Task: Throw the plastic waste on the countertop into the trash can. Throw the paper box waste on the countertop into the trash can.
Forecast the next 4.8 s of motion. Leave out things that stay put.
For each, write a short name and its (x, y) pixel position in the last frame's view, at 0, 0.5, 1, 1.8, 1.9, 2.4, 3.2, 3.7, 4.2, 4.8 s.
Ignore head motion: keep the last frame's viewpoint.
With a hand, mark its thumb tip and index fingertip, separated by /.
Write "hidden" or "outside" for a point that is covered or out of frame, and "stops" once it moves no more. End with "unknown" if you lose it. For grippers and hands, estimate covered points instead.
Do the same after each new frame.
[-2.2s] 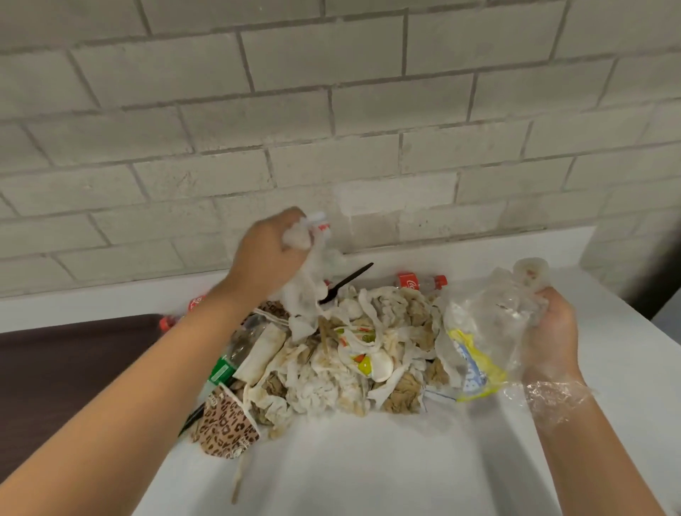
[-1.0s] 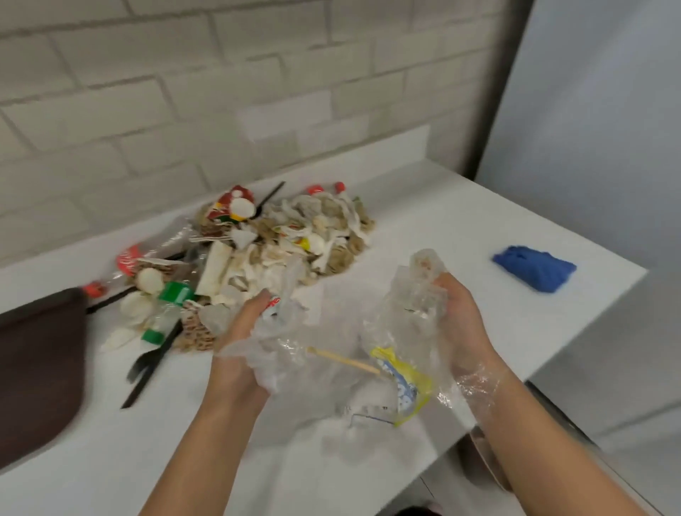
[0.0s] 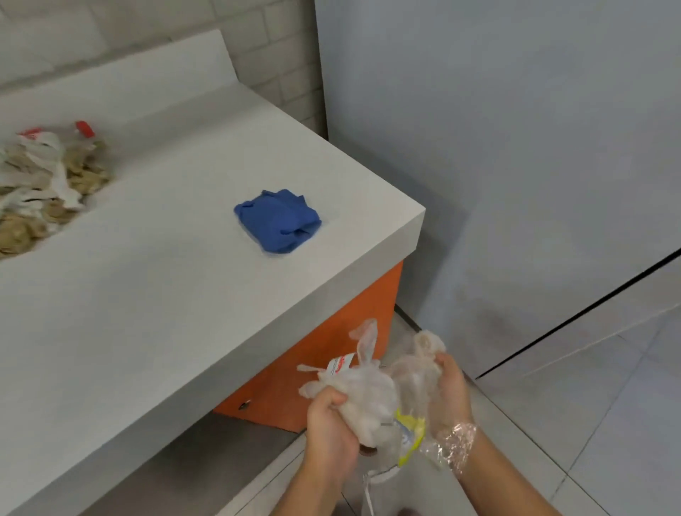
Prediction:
bundle of clear plastic bags and wrappers: (383, 396) (384, 376) (374, 396) (376, 407) stops
left hand: (349, 393)/(376, 369) (368, 379)/(364, 368) (372, 421)/(371, 398) (381, 460)/(363, 452) (384, 453)/(369, 452) (374, 430)/(378, 422) outside outside outside outside
right hand: (431, 353)/(418, 360) (403, 381)/(407, 371) (373, 410)/(375, 394) (389, 445)/(385, 432) (392, 448)/(387, 433) (387, 428)/(382, 415) outside outside outside outside

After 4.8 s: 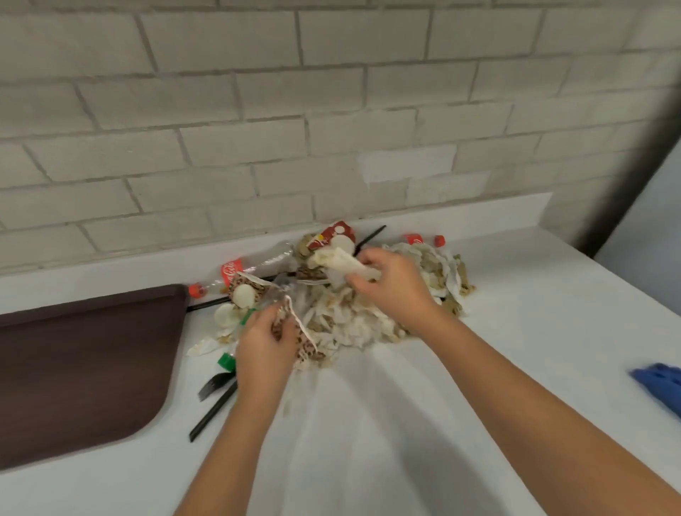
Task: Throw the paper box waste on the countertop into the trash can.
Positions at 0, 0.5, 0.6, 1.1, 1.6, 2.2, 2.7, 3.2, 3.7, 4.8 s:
flattened leopard-print paper cup: (294, 328) (661, 468) outside outside hidden hidden hidden hidden hidden hidden
stained flattened white paper cup: (344, 263) outside outside outside outside hidden hidden hidden hidden hidden
crushed leopard-print paper cup: (247, 291) (247, 291) (247, 291) (247, 291) (247, 291) (247, 291) (264, 285) (261, 283) (327, 275) outside
crushed leopard-print paper cup: (310, 273) (310, 273) (310, 273) (310, 273) (310, 273) (310, 273) (308, 268) (311, 248) (498, 309) outside
left hand: (290, 317)/(286, 304) (652, 444)/outside outside outside outside (398, 319)/(408, 309) (269, 281)/(266, 273) (275, 285)/(244, 276) (347, 277)/(313, 251) outside
right hand: (348, 273)/(349, 265) outside outside outside outside (482, 329)/(475, 330) (305, 274)/(314, 251) (309, 251)/(309, 242) (508, 316)/(524, 307) outside

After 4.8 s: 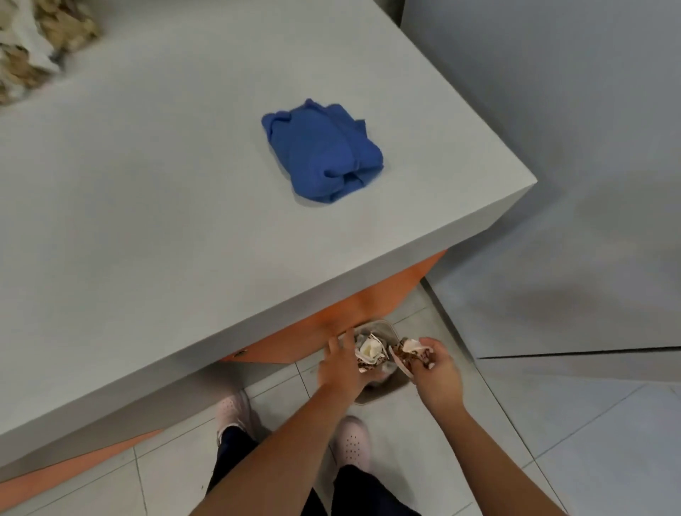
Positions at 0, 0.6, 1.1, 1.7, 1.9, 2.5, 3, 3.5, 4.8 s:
crushed white paper cup: outside outside outside outside outside outside outside outside (370, 347)
flattened leopard-print paper cup: hidden hidden hidden outside outside outside outside outside (436, 379)
left hand: (385, 372)/(350, 330) (99, 267)/(133, 239) outside outside outside outside outside outside (379, 354)/(365, 334)
right hand: (414, 360)/(415, 338) (140, 340)/(173, 330) outside outside outside outside outside outside (439, 370)/(439, 357)

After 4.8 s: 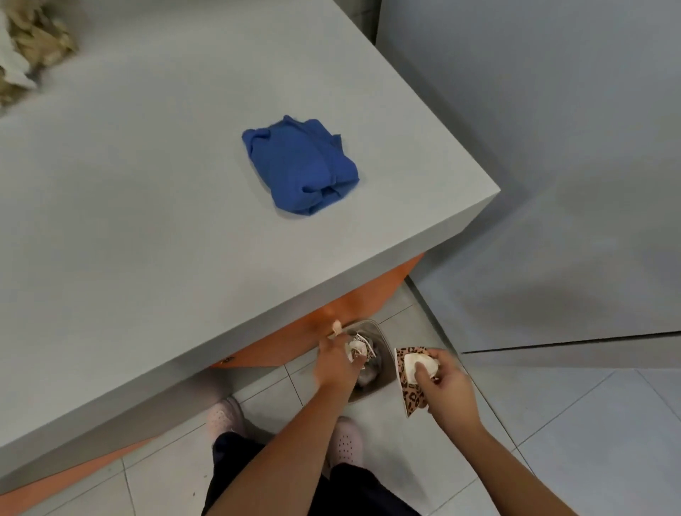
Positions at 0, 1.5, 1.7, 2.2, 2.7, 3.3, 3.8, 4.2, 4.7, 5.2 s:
crushed red patterned paper cup: outside outside outside outside outside (18, 227) (358, 360) (358, 358) hidden hidden
flattened fruit-print paper cup: outside outside outside outside outside (216, 194) (416, 353) (390, 345) (286, 438) hidden
left hand: (363, 354)/(350, 335) outside outside outside outside (81, 231)/(32, 210) (370, 364)/(360, 349) (354, 375)/(342, 348) (254, 347)/(268, 329) outside
right hand: (420, 367)/(419, 355) outside outside outside outside (223, 190)/(225, 158) (417, 350)/(416, 342) (386, 344)/(401, 331) (290, 284)/(283, 281) outside

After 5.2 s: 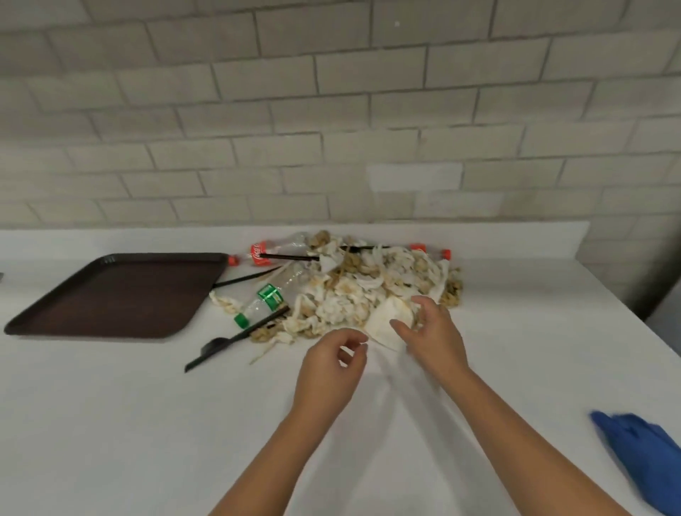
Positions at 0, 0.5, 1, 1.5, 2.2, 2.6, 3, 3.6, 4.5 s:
flattened white paper cup: (389, 322) (386, 318) (363, 357) (422, 301) (420, 295) (435, 319) (448, 327) (455, 329) outside
crushed leopard-print paper cup: hidden hidden hidden hidden (354, 283) (355, 283) (348, 272) (329, 231) outside
left hand: (364, 347)/(370, 343) (267, 302)/(274, 300) (333, 274)/(320, 255) (349, 316)/(359, 297) (350, 288)/(359, 278) (362, 291)/(371, 283) (355, 287)/(358, 263) (339, 243)/(330, 226) outside
right hand: (391, 321)/(409, 298) (367, 323)/(383, 292) (357, 375)/(342, 346) (404, 297)/(406, 284) (406, 290)/(415, 280) (422, 314)/(439, 300) (435, 323)/(445, 313) (446, 328)/(451, 316) outside

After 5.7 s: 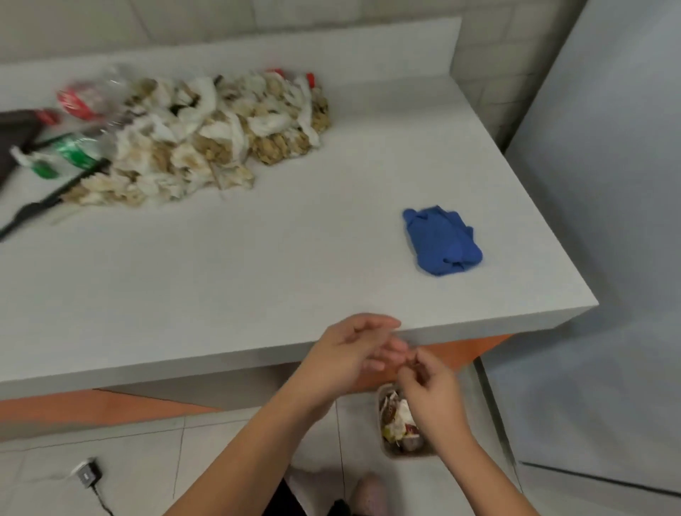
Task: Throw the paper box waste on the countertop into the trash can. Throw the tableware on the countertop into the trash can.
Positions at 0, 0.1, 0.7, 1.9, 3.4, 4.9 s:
long black plastic straw: (51, 200) (51, 200) (40, 186) (51, 105) (101, 110) (122, 127)
long black plastic straw: (50, 122) (50, 122) (50, 122) (50, 122) (101, 101) (124, 119)
black plastic fork: (215, 100) (215, 100) (215, 100) (215, 100) (126, 97) (202, 96)
long black plastic straw: (141, 129) (141, 129) (141, 129) (141, 129) (141, 129) (190, 97)
left hand: (385, 331)/(401, 328) (339, 286)/(356, 278) (56, 174)/(58, 169) (48, 111)/(53, 132) (96, 122)/(98, 126) (116, 140)/(113, 136)
right hand: (398, 370)/(389, 366) (354, 345)/(340, 344) (198, 161)/(204, 142) (198, 129)/(195, 112) (122, 91)/(131, 97) (194, 104)/(205, 93)

